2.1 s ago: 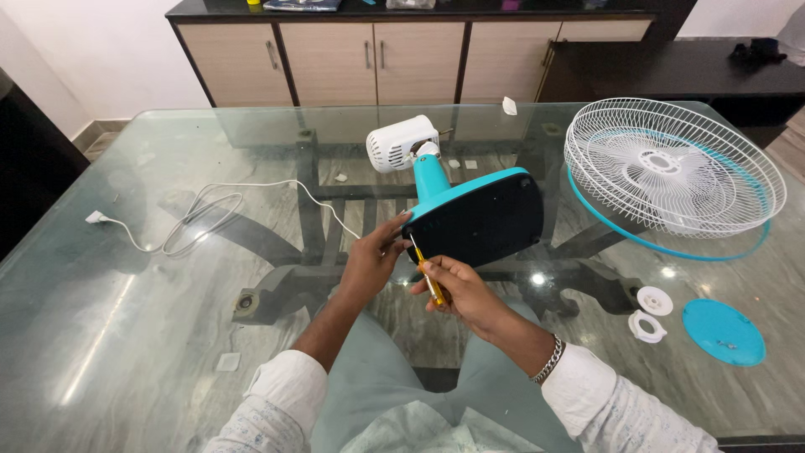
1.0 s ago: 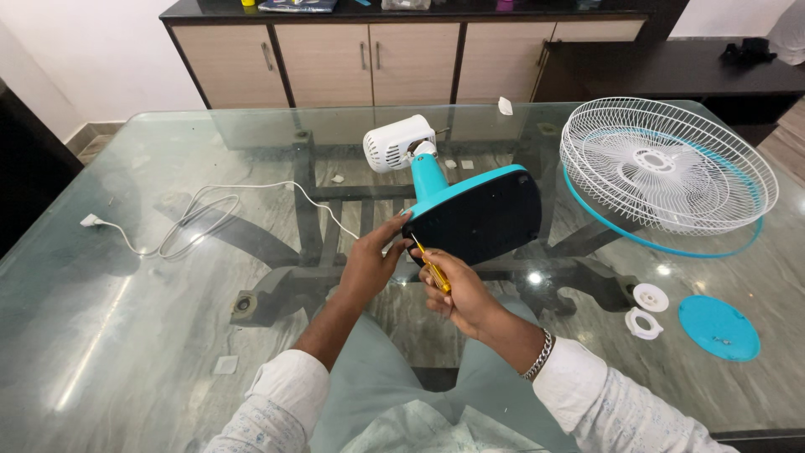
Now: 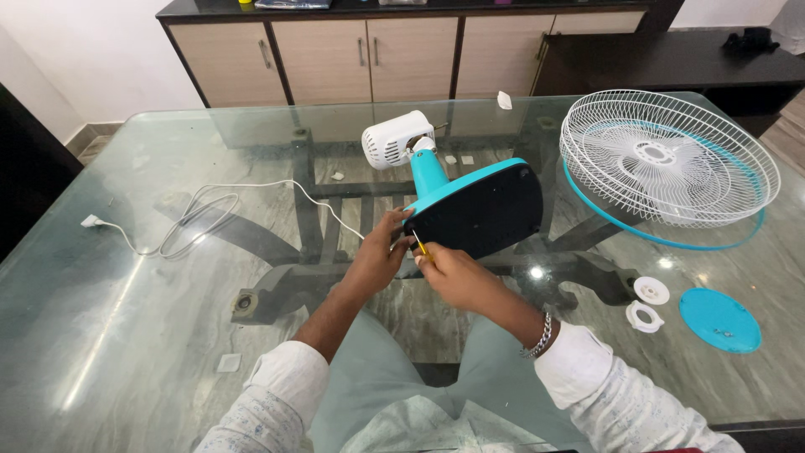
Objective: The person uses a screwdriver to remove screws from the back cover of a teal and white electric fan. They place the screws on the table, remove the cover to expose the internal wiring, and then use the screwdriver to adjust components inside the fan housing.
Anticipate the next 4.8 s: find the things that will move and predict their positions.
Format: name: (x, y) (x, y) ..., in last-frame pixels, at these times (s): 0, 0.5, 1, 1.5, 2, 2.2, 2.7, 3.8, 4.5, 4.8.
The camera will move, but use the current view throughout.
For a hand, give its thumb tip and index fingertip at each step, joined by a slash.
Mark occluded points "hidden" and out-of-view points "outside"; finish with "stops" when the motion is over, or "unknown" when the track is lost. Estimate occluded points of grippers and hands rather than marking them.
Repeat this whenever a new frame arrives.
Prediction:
yellow-handled screwdriver: (423, 250) (432, 263) (426, 248) (426, 244) (433, 268) (434, 267) (428, 252) (419, 275) (425, 271) (431, 274)
left hand: (410, 240)/(411, 212) (412, 241)/(412, 210) (410, 243)/(414, 214) (411, 239)/(410, 214) (408, 246)/(416, 211) (408, 247)/(414, 212) (413, 247)/(416, 219) (408, 244)/(413, 240) (412, 242)/(413, 239) (411, 244)/(425, 236)
right hand: (419, 258)/(420, 263) (427, 247)/(409, 257) (430, 246)/(421, 254) (430, 250)/(437, 250) (429, 245)/(410, 251) (430, 244)/(411, 249) (432, 247)/(420, 250) (420, 261)/(412, 266) (431, 262)/(414, 260) (427, 266)/(424, 263)

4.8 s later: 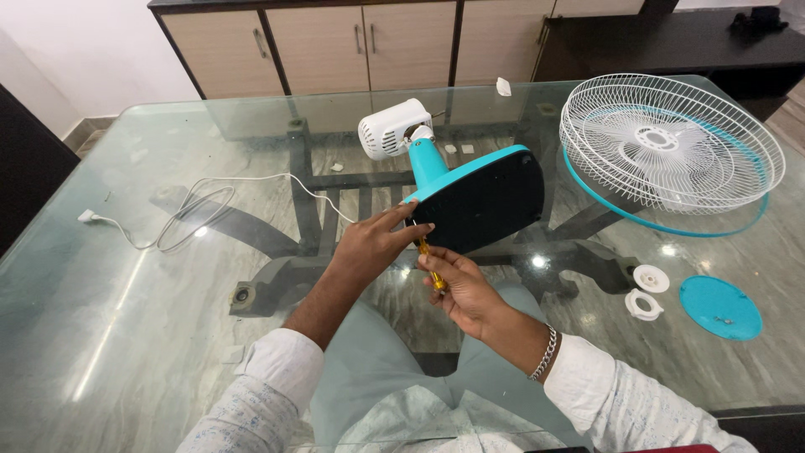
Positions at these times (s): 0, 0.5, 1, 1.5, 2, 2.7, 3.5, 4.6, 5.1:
yellow-handled screwdriver: (430, 264) (426, 258) (434, 260) (439, 272) (433, 271) (435, 270) (467, 231) (530, 193) (529, 195)
teal and white fan body: (460, 181) (460, 180) (461, 181) (465, 180) (463, 181) (463, 179) (462, 180) (440, 185) (439, 186)
left hand: (409, 234)/(424, 225) (412, 231)/(415, 228) (413, 236)/(423, 232) (421, 241)/(431, 234) (422, 239)/(424, 235) (423, 241)/(427, 235) (422, 228)/(424, 216) (389, 225)/(386, 205) (387, 220)/(381, 213)
right hand: (426, 257)/(423, 253) (435, 250)/(414, 254) (442, 244)/(418, 255) (432, 245)/(422, 255) (426, 258)/(429, 256) (434, 248)/(417, 256) (466, 230)/(453, 242) (493, 208)/(520, 200) (495, 211)/(518, 203)

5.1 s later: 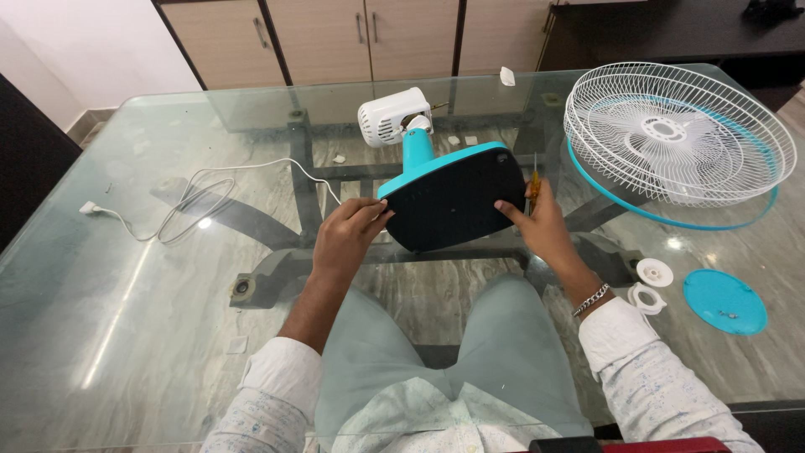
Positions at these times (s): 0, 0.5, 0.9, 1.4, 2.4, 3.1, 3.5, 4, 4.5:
yellow-handled screwdriver: (533, 187) (530, 187) (532, 186) (532, 186) (477, 227) (505, 216) (513, 203) (516, 201) (509, 183)
small black rubber foot with screw: hidden hidden (385, 209) (381, 213) (261, 249) stops
left hand: (389, 214)/(383, 206) (391, 215)/(387, 204) (386, 211)/(382, 198) (377, 211)/(379, 203) (262, 252)/(255, 235) (384, 183)/(379, 163) (470, 174)/(491, 141) (468, 173)/(500, 152) (463, 174)/(501, 153)
right hand: (498, 204)/(522, 195) (496, 205)/(517, 190) (496, 205)/(519, 193) (496, 205)/(516, 190) (469, 234)/(470, 234) (506, 214)/(490, 204) (517, 192)/(492, 187) (520, 186)/(490, 183) (506, 185)/(494, 191)

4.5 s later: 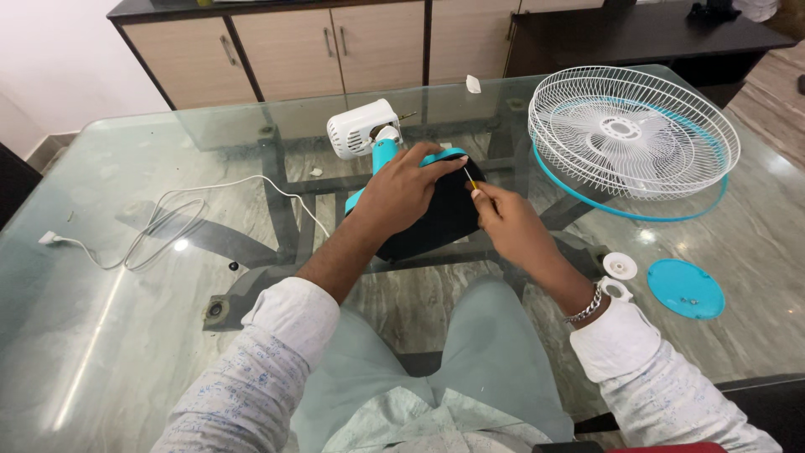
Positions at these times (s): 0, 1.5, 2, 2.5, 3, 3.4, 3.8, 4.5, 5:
yellow-handled screwdriver: (475, 187) (480, 215) (477, 218) (479, 215) (479, 212) (479, 212) (487, 206) (472, 215) (468, 216)
left hand: (430, 181)/(465, 159) (433, 189)/(468, 164) (431, 190)/(462, 164) (429, 193)/(460, 164) (430, 194)/(460, 163) (430, 196)/(460, 163) (431, 196)/(460, 163) (437, 193)/(466, 172) (444, 182)/(456, 173)

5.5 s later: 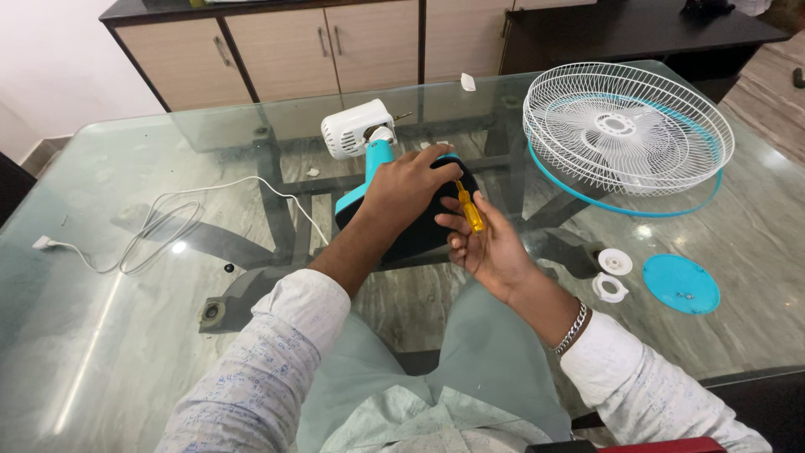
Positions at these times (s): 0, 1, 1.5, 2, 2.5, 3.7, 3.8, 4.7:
right hand: (480, 197)/(447, 204) (470, 200)/(457, 198) (483, 198)/(453, 198) (469, 203)/(451, 198) (465, 204)/(456, 203) (476, 202)/(449, 201) stops

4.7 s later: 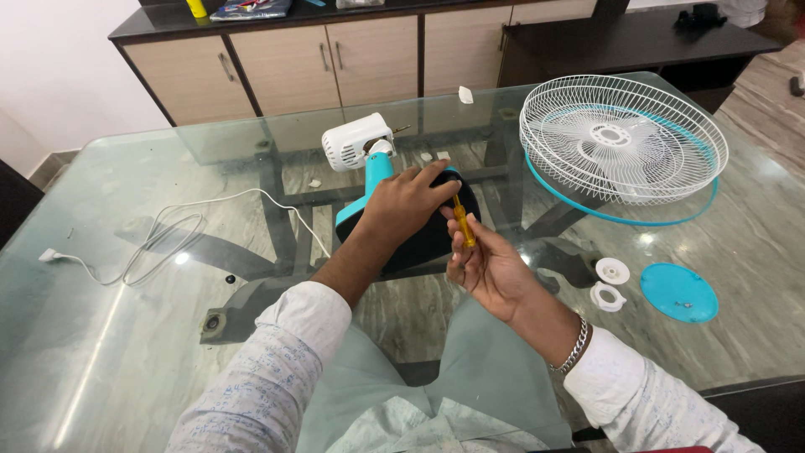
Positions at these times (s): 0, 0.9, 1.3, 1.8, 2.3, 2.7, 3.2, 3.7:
yellow-handled screwdriver: (463, 221) (465, 221) (456, 223) (467, 231) (469, 230) (462, 222) (478, 214) (476, 215)
right hand: (475, 216)/(448, 213) (470, 212)/(465, 225) (469, 218)/(446, 222) (475, 218)/(448, 222) (475, 216)/(445, 216) (457, 220)/(452, 221) (472, 220)/(463, 227) (469, 221)/(461, 228)

